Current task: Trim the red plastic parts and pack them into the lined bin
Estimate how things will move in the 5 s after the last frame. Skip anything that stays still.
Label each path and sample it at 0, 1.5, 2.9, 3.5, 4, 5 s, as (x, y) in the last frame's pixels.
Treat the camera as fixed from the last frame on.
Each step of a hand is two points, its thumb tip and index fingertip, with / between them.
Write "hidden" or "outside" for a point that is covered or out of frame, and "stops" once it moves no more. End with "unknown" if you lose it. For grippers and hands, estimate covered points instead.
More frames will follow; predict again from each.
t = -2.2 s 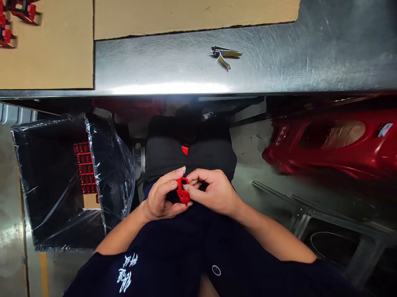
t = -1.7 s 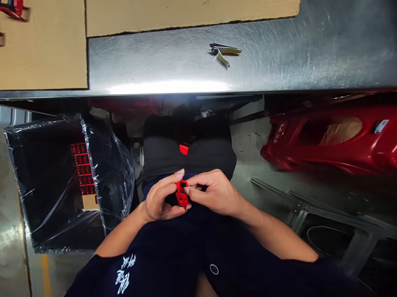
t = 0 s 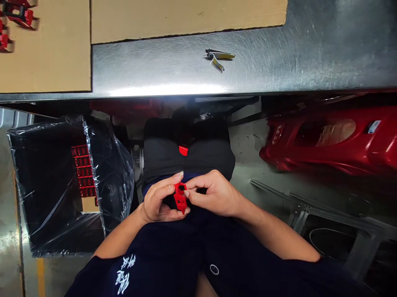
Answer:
red and black plastic part: (180, 198) (184, 202) (186, 207) stops
left hand: (190, 213)/(175, 186) (194, 223)/(182, 186) (193, 230)/(189, 190) (193, 229)/(189, 191) stops
right hand: (188, 192)/(185, 202) (193, 192)/(202, 203) (193, 198)/(195, 212) (193, 200)/(193, 213) (193, 200)/(194, 212) (195, 201)/(200, 213)

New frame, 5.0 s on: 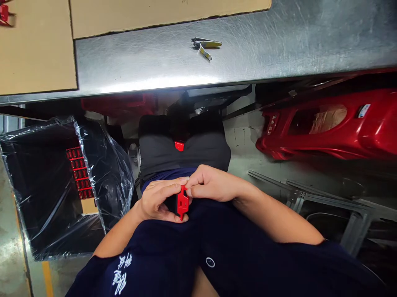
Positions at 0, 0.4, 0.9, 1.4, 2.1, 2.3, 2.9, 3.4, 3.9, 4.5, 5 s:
red and black plastic part: (182, 203) (183, 203) (182, 202) (179, 200) (176, 196) (172, 190) (170, 182) (169, 180) (175, 184) (169, 185) (176, 186)
metal nail clipper with yellow handles: (204, 46) (204, 46) (204, 46) (204, 46) (204, 46) (204, 46) (204, 46) (204, 46) (204, 46) (193, 143) (186, 192)
left hand: (190, 222)/(184, 185) (191, 223)/(186, 185) (190, 224)/(185, 183) (188, 223)/(181, 181) (187, 216)/(175, 177) (183, 212)/(167, 174) (179, 205)/(163, 166) (178, 201)/(162, 163) (182, 203)/(173, 170) (182, 207)/(163, 175) (185, 212)/(167, 178)
right hand: (190, 194)/(196, 206) (191, 195)/(191, 207) (190, 194)/(189, 206) (187, 193)/(185, 205) (185, 191)/(184, 201) (191, 196)/(173, 195) (182, 194)/(168, 183) (178, 186)/(175, 186) (213, 69)/(235, 33) (206, 140)/(203, 132) (189, 202)/(189, 199)

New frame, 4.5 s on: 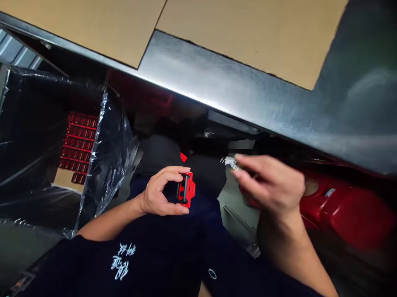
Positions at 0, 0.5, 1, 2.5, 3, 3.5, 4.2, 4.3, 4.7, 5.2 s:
red and black plastic part: (185, 190) (190, 193) (190, 193) (169, 170) (166, 172) (170, 177) (182, 183) (181, 183) (184, 180) (183, 179)
metal nail clipper with yellow handles: (231, 163) (205, 203) (203, 203) (229, 159) (289, 101) (290, 104) stops
left hand: (188, 215)/(185, 179) (188, 221)/(189, 183) (186, 223)/(187, 184) (161, 182)/(170, 153) (156, 184)/(168, 156) (165, 197)/(171, 163) (184, 204)/(184, 165) (184, 203)/(184, 163) (185, 200)/(184, 162) (184, 199)/(181, 161)
right hand: (234, 164)/(236, 156) (198, 212)/(199, 210) (197, 213)/(198, 211) (228, 167)/(235, 163) (280, 103)/(293, 108) (307, 108)/(311, 112) (185, 202)/(178, 196) (184, 200)/(178, 193) (187, 195)/(180, 191) (187, 196)/(186, 186)

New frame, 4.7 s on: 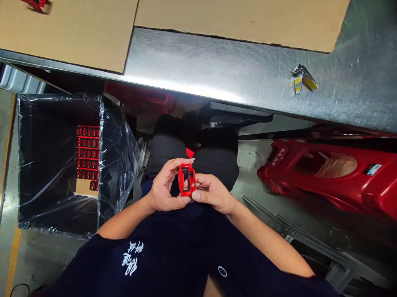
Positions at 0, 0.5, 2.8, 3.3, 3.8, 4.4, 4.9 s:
left hand: (191, 201)/(184, 162) (190, 199)/(181, 161) (88, 182)/(85, 184) (91, 179)/(86, 180) (72, 116)/(68, 114) (180, 43)/(177, 55) (179, 44)/(176, 53)
right hand: (191, 196)/(185, 191) (191, 197)/(191, 186) (167, 164)/(172, 164) (174, 162)/(177, 163) (299, 83)/(298, 80) (354, 38)/(331, 52) (334, 44)/(312, 55)

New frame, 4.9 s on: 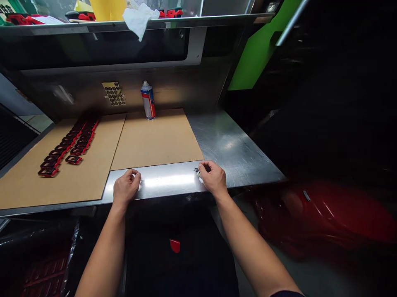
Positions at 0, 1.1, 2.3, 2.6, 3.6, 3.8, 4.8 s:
red and black plastic part: hidden (228, 155) (171, 281) (172, 282) (173, 283) stops
left hand: (138, 174)/(137, 177) (138, 174)/(138, 176) (167, 264)/(172, 256) (167, 262)/(172, 258) (169, 274)/(170, 270) (171, 275)/(169, 276) (173, 280)/(173, 276)
right hand: (201, 165)/(199, 166) (225, 161)/(243, 149) outside/(163, 252) outside/(164, 253) (173, 295)/(166, 252) outside/(166, 254) outside/(166, 257)

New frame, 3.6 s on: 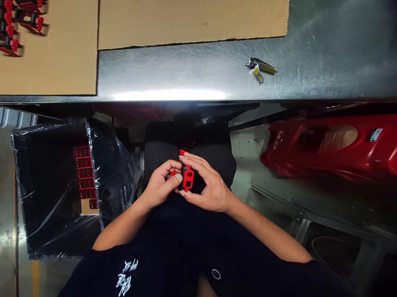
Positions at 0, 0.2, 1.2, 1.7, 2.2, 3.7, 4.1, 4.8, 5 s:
left hand: (182, 175)/(182, 171) (184, 176)/(181, 175) (186, 179)/(185, 175) (185, 183)/(185, 179) (184, 179)/(188, 180) (187, 179)/(187, 180) (188, 178)/(189, 177) (189, 187)/(192, 176) (188, 186)/(191, 175)
right hand: (184, 187)/(181, 160) (183, 191)/(181, 161) (186, 190)/(181, 163) (181, 195)/(179, 163) (182, 195)/(180, 162) (182, 197)/(180, 163) (184, 192)/(181, 160) (188, 189)/(182, 160) (186, 189)/(182, 159)

